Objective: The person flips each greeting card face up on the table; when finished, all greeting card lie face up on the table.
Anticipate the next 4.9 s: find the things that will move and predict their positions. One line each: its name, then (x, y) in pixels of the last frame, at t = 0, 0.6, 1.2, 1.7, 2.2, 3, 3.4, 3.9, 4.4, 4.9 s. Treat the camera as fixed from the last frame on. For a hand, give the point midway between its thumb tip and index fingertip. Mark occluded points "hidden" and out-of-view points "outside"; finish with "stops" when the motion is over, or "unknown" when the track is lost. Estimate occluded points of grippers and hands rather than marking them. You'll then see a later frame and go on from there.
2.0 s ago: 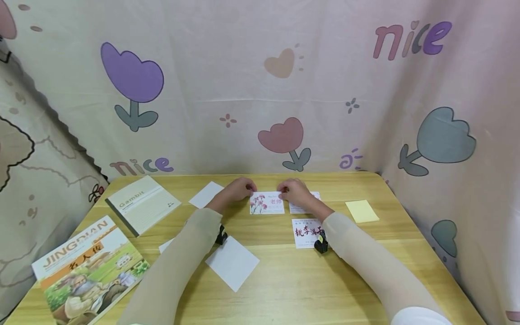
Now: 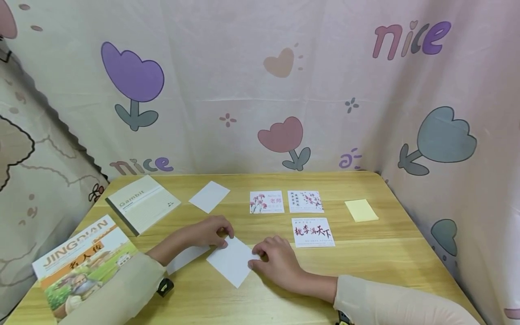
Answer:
left hand: (223, 245) (225, 242) (227, 241) (227, 241) (226, 242) (233, 242) (234, 244) (237, 245) (241, 248) (241, 243)
right hand: (245, 263) (248, 259) (248, 257) (248, 256) (248, 254) (248, 253) (249, 251) stops

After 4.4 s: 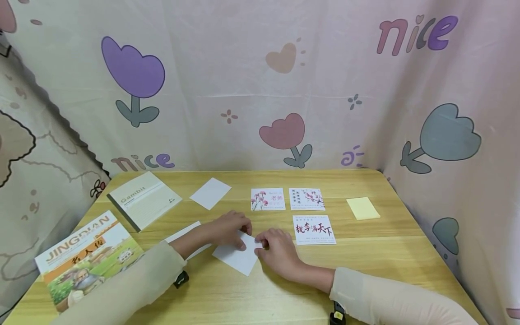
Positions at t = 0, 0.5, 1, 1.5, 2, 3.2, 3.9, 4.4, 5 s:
pink carnation greeting card: (238, 253) (240, 252) (252, 233) (266, 221) (272, 218) (273, 213) (270, 229) (272, 231) (267, 231)
left hand: (242, 245) (242, 240) (248, 217) (260, 209) (273, 216) (248, 200) (247, 219) (248, 220) (238, 208)
right hand: (250, 249) (251, 246) (260, 221) (274, 211) (274, 207) (284, 201) (277, 217) (277, 219) (270, 208)

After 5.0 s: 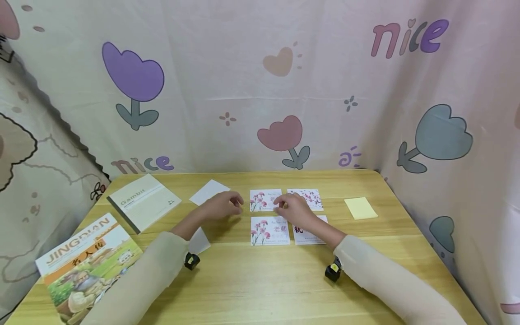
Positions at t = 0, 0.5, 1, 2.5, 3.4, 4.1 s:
red calligraphy greeting card: (208, 191) (208, 191) (209, 194) (211, 193) (215, 189) (235, 201)
left hand: (236, 209) (203, 193) (194, 189) (196, 192) (203, 184) (222, 193)
right hand: (269, 209) (240, 192) (222, 188) (218, 191) (222, 186) (245, 203)

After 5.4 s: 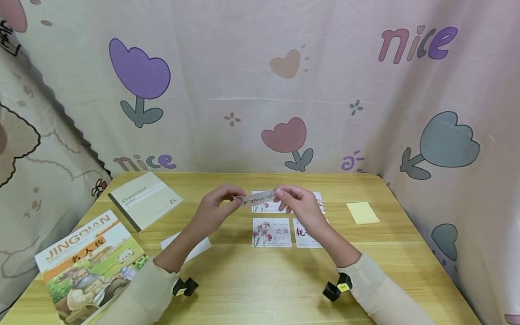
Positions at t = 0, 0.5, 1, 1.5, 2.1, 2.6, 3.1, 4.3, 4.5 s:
red calligraphy greeting card: (259, 198) (255, 212) (256, 214) (263, 187) (262, 190) (254, 200) (257, 225) (224, 198) (221, 199)
left hand: (237, 199) (236, 196) (236, 193) (242, 200) (243, 200) (233, 199) (242, 209) (204, 186) (201, 187)
right hand: (271, 192) (268, 196) (266, 204) (274, 190) (268, 194) (269, 193) (261, 207) (231, 187) (228, 189)

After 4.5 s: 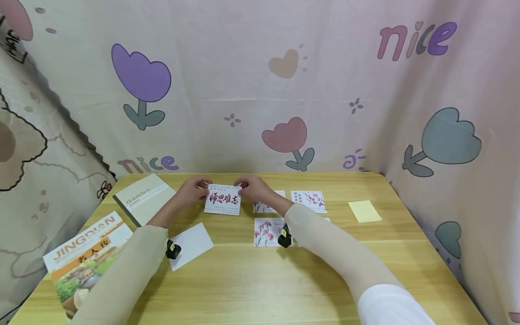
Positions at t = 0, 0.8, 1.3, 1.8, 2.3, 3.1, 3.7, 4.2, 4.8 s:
sunflower greeting card: (191, 246) (191, 246) (191, 246) (191, 246) (191, 246) (184, 245) (183, 243) (185, 238) (207, 225)
left hand: (203, 188) (211, 192) (213, 192) (207, 192) (188, 212) (165, 238) (163, 239) (163, 231) (183, 215)
right hand: (230, 189) (238, 192) (239, 193) (236, 190) (207, 218) (192, 231) (194, 229) (196, 223) (221, 206)

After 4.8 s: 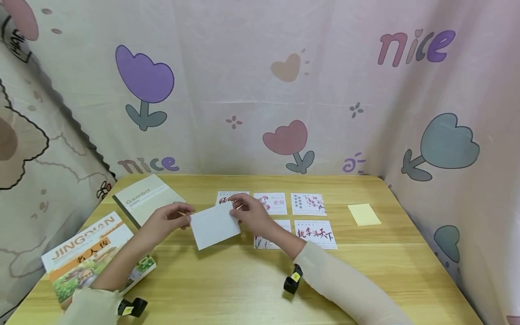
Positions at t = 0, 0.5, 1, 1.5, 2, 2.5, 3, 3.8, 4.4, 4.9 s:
sunflower greeting card: (214, 225) (249, 211) (257, 208) (255, 204) (255, 197) (256, 202) (258, 215) (254, 222) (256, 200) (243, 221)
left hand: (184, 216) (220, 198) (231, 195) (242, 201) (251, 198) (239, 190) (245, 196) (244, 199) (237, 194) (227, 207)
right hand: (222, 207) (261, 194) (267, 198) (264, 195) (253, 202) (261, 197) (260, 199) (258, 196) (271, 185) (252, 207)

